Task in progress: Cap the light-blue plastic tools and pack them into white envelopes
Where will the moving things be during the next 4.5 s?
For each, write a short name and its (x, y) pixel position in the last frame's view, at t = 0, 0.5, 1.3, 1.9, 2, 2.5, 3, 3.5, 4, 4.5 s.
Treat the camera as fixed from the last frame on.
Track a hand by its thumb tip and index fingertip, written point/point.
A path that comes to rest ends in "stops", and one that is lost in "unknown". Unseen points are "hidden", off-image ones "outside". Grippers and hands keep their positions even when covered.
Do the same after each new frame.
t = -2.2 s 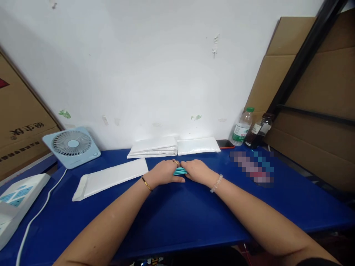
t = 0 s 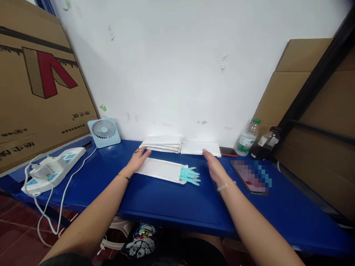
white padded envelope: (160, 170) (164, 171) (167, 169) (178, 160) (183, 156) (188, 150) (173, 171) (178, 159) (198, 146) (198, 144)
bunch of light-blue plastic tools: (189, 176) (195, 175) (196, 170) (201, 130) (201, 131) hidden hidden hidden hidden hidden
left hand: (151, 152)/(149, 148) (155, 165)/(152, 154) (179, 178)/(180, 165) (187, 159)/(180, 141) (187, 159)/(184, 144) (189, 169)/(194, 157) (178, 169)/(185, 175) (179, 159)/(190, 164) (164, 150)/(172, 152) (163, 147)/(171, 150)
right hand: (202, 155)/(202, 150) (201, 160)/(197, 155) (199, 169)/(201, 161) (205, 132)/(204, 135) (205, 128)/(203, 131) (207, 126)/(205, 129) (202, 157)/(201, 145) (205, 148)/(204, 149) (212, 143)/(213, 144) (176, 141)/(180, 138)

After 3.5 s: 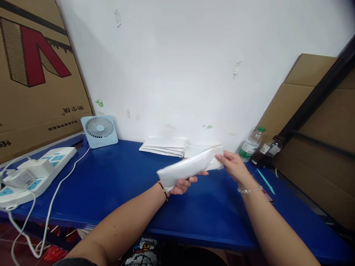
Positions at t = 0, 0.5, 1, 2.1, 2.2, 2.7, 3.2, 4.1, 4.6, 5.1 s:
white padded envelope: (191, 167) (204, 151) stops
white padded envelope: (164, 143) (164, 143) (165, 143) (168, 154) (163, 150) (159, 129) (133, 164) stops
bunch of light-blue plastic tools: hidden hidden hidden (197, 176) (194, 176) (184, 176) (191, 181) stops
left hand: (188, 166)/(200, 171) (169, 154)/(177, 156) (169, 150)/(177, 154) (164, 141)/(167, 139) (161, 136)/(165, 135) (171, 128)/(165, 115) (166, 163)/(164, 156) (185, 167)/(183, 167) (185, 166)/(184, 164) (187, 172)/(186, 173)
right hand: (218, 155)/(215, 156) (217, 149)/(218, 149) (182, 145)/(186, 142) (188, 180)/(186, 168) (189, 179)/(186, 169) (190, 180)/(186, 168) (198, 169)/(193, 164) (197, 172)/(196, 172) (201, 170)/(201, 170) (195, 174)/(196, 175)

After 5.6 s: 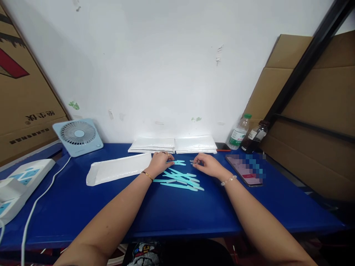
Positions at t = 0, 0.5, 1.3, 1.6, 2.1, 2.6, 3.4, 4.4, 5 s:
left hand: (175, 162)/(173, 161) (181, 169)/(179, 171) (173, 162)/(171, 164) (179, 172)/(178, 168) (179, 167)/(177, 168) (175, 165)/(173, 163) (178, 170)/(175, 171) (181, 173)/(180, 172) (173, 172)/(174, 166)
right hand: (195, 167)/(195, 166) (192, 170)/(191, 172) (197, 161)/(196, 162) (195, 179)/(195, 177) (192, 169)/(191, 170) (197, 170)/(196, 171) (194, 173)/(196, 175) (195, 182)/(195, 180) (195, 166)/(193, 164)

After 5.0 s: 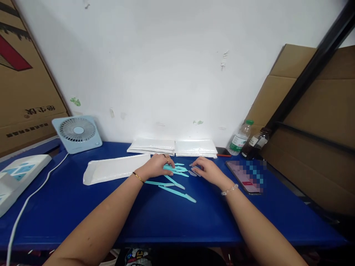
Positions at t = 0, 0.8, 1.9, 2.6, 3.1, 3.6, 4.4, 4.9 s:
light-blue plastic tool: (177, 193) (177, 193) (177, 193) (179, 180) (181, 181) (178, 189) stops
left hand: (172, 174)/(173, 169) (171, 174)/(170, 169) (179, 186)/(180, 177) (175, 182)/(172, 181) (175, 183)/(173, 182) (175, 183)/(173, 178) (168, 171)/(167, 174) (169, 176)/(169, 179)
right hand: (194, 169)/(193, 167) (194, 168)/(193, 166) (192, 166)/(191, 169) (198, 179)/(198, 181) (194, 183)/(195, 183) (193, 179)/(194, 180) (198, 181)/(196, 180) (192, 181)/(191, 181)

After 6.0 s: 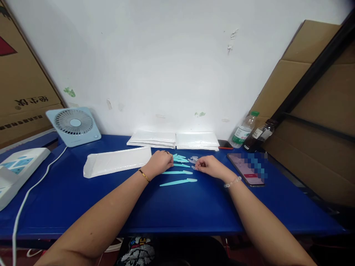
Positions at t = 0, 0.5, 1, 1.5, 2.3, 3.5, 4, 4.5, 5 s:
left hand: (173, 164)/(171, 165) (173, 164)/(171, 165) (176, 166)/(173, 161) (172, 158)/(169, 162) (177, 164)/(175, 168) (173, 155)/(172, 159) (173, 156)/(173, 159) (173, 161)/(173, 159) (171, 158)/(169, 161)
right hand: (196, 168)/(197, 170) (194, 167)/(195, 170) (192, 164)/(191, 164) (193, 159)/(192, 160) (188, 166)/(187, 166) (196, 155)/(195, 155) (194, 157)/(193, 156) (200, 160)/(199, 160) (199, 158)/(197, 159)

